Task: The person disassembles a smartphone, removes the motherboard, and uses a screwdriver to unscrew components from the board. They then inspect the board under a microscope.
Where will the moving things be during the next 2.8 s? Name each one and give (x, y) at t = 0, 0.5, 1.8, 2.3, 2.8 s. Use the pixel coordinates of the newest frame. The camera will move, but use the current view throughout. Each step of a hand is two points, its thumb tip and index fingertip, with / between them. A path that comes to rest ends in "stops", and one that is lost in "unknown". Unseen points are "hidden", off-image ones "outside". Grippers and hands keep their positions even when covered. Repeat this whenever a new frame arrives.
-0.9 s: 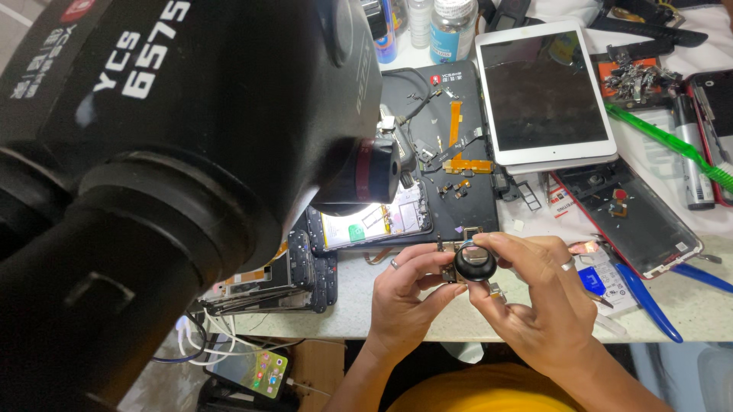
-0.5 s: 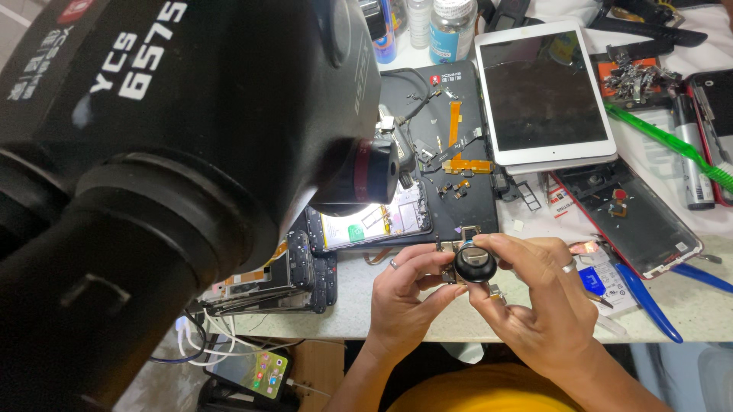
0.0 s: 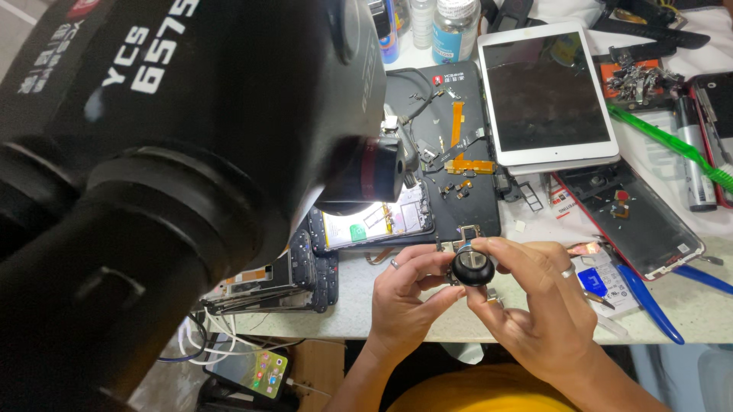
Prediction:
small black magnifying loupe: (473, 267) (474, 265) (472, 265) (474, 265) (573, 192)
right hand: (469, 278)/(495, 243) (468, 276)/(496, 242) (466, 278)/(493, 241) (468, 276)/(495, 240) (555, 213)/(582, 174)

